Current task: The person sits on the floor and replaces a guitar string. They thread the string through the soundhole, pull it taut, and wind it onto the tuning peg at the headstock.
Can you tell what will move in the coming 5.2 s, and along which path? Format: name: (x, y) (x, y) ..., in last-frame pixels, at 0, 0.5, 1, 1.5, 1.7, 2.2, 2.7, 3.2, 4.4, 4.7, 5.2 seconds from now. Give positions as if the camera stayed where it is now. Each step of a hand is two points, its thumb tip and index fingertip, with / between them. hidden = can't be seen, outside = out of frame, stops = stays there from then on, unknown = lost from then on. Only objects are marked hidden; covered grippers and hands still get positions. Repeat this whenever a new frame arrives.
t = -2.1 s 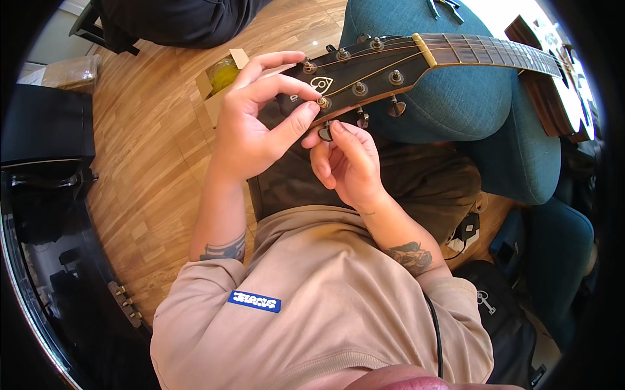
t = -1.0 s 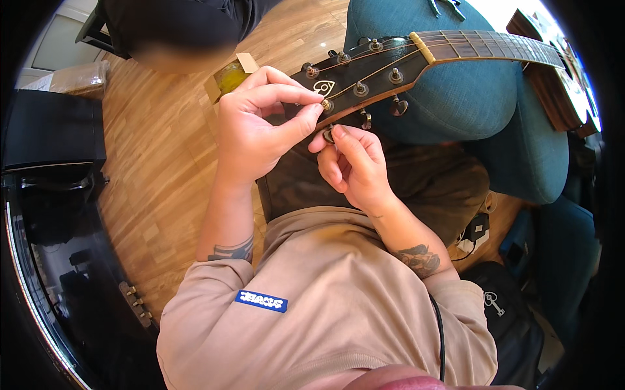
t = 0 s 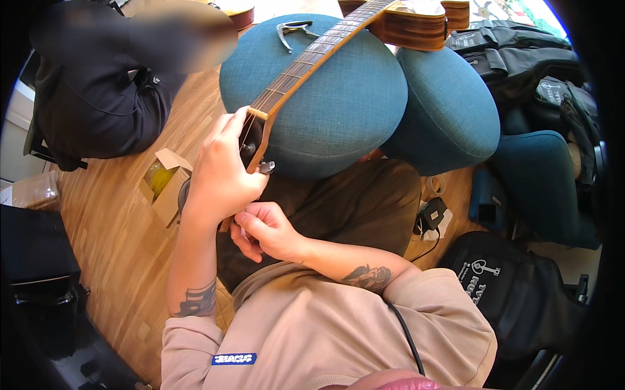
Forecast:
wooden acoustic guitar: (337, 35) (349, 36) (363, 42) (357, 59) (363, 58) (407, 84) (403, 82) (384, 92) (396, 80) (400, 82) (403, 81)
left hand: (263, 164)/(246, 108) (253, 164)/(246, 109) (241, 188)/(234, 134) (249, 197)/(240, 148) (248, 197)/(239, 153) (227, 190)/(236, 135) (218, 213)/(214, 140) (216, 238)/(176, 170) (216, 203)/(194, 168) (217, 205)/(203, 181) (213, 191)/(211, 186)
right hand: (235, 213)/(235, 238) (230, 214)/(227, 231) (227, 235)/(227, 245) (282, 139)/(255, 129) (273, 142)/(265, 129) (278, 136)/(269, 121) (294, 129)/(294, 103) (324, 134)/(315, 112) (424, 87)/(414, 76) stops

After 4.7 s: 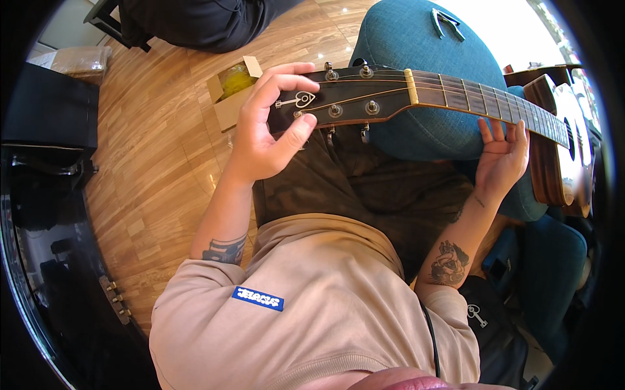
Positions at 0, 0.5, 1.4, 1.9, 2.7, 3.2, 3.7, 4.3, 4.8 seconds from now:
wooden acoustic guitar: (508, 107) (511, 109) (509, 94) stops
small black bridge pin: hidden hidden hidden hidden (473, 218) (471, 206) (436, 189) (402, 176) (385, 189)
left hand: (313, 120)/(312, 89) (316, 104)/(318, 98) (363, 144)/(380, 128) (442, 240)/(454, 241) (433, 238)/(443, 239) (435, 242)/(444, 244) (381, 212)/(391, 211) (302, 169)/(303, 163) (235, 183)/(228, 184)
right hand: (520, 126)/(514, 112) (519, 126)/(513, 111) (476, 186)/(478, 172) (483, 220)/(485, 218) (471, 217)/(473, 218) (468, 210)/(471, 206) (434, 189)/(437, 183) (403, 173)/(403, 169) (383, 187)/(386, 185)

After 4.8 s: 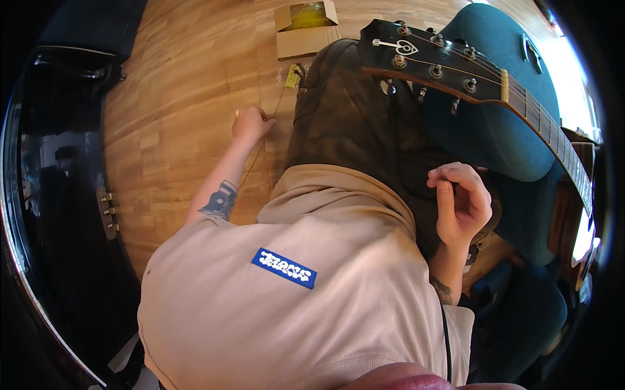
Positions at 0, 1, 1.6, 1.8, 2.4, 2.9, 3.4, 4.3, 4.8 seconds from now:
small black bridge pin: (440, 178) (338, 154) hidden hidden hidden hidden (325, 95) (567, 143) (571, 175)
bronze guitar string: hidden (225, 114) (263, 88) (295, 82) (314, 98) hidden hidden hidden hidden
bronze guitar string with ball end: hidden hidden hidden hidden hidden (169, 67) outside (527, 143) (535, 201)
left hand: (270, 121)/(262, 119) (239, 109)/(232, 108) (236, 61)/(246, 51) (259, 60)/(273, 52) (244, 113)/(240, 114) (174, 67)/(170, 66) outside (466, 119)/(487, 118) (498, 203)/(515, 213)
right hand: (438, 176)/(443, 175) (339, 149)/(329, 151) (280, 113)/(283, 98) (293, 108)/(284, 111) (307, 108)/(308, 107) (279, 114)/(286, 113) (327, 122)/(316, 111) (545, 158)/(565, 149) (555, 169)/(569, 166)

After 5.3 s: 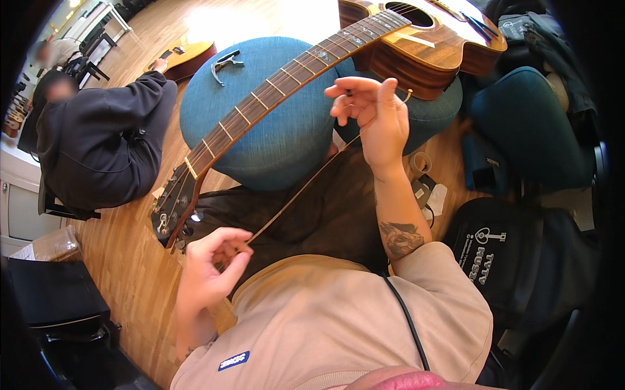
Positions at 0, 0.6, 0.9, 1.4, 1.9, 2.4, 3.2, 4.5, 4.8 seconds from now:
bronze guitar string with ball end: (308, 183) (408, 123) (266, 144) (346, 86) (337, 92) (327, 101) (332, 88) (304, 155) (299, 225)
left hand: (244, 255)/(248, 239) (392, 138)/(388, 120) outside outside outside outside outside/(416, 4) (289, 169)/(297, 173) (289, 263)/(292, 254)
right hand: (396, 79)/(339, 83) (419, 66)/(374, 72) (461, 47)/(453, 35) (456, 3)/outside (451, 1)/outside (442, 0)/outside (439, 6)/(431, 1) unknown

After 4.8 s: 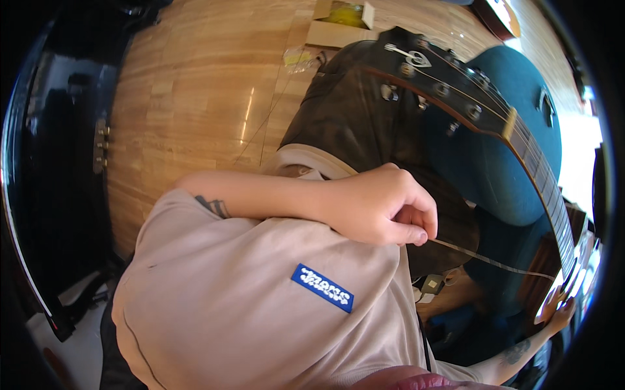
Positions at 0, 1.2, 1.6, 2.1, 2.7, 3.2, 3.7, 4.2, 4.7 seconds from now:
bronze guitar string with ball end: (469, 253) (479, 207) (486, 198) (487, 189) (526, 202) (513, 196) (497, 190) (491, 185) (477, 182)
left hand: (422, 244)/(427, 240) (266, 79)/(264, 78) (272, 78)/(272, 80) (322, 74)/(324, 59) (530, 294)/(551, 289) (567, 285)/(571, 278) (576, 271)/(579, 264) (575, 277)/(580, 269) (574, 280)/(580, 270)

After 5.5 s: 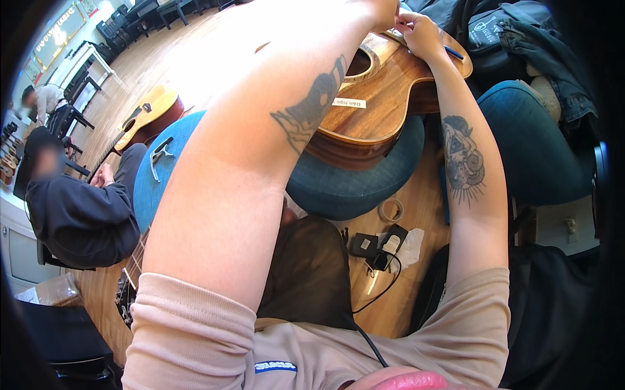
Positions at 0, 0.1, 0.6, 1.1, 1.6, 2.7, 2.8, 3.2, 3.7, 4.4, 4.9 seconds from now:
bronze guitar string with ball end: hidden hidden hidden hidden (257, 255) (269, 175) (272, 180) (264, 187) (264, 189) hidden hidden
left hand: (389, 18)/(387, 13) (386, 16)/(388, 16) (385, 19)/(370, 11) (389, 12)/(382, 10) (390, 16)/(393, 15) (377, 17)/(375, 14) (378, 17)/(374, 13) (376, 20)/(374, 15) (371, 17)/(369, 13) stops
right hand: (395, 23)/(394, 17) (396, 23)/(394, 17) (398, 19)/(405, 18) (396, 21)/(395, 20) (399, 18)/(397, 21) (398, 18)/(409, 19) (397, 19)/(407, 18) (400, 19)/(404, 16) (398, 20)/(399, 16) stops

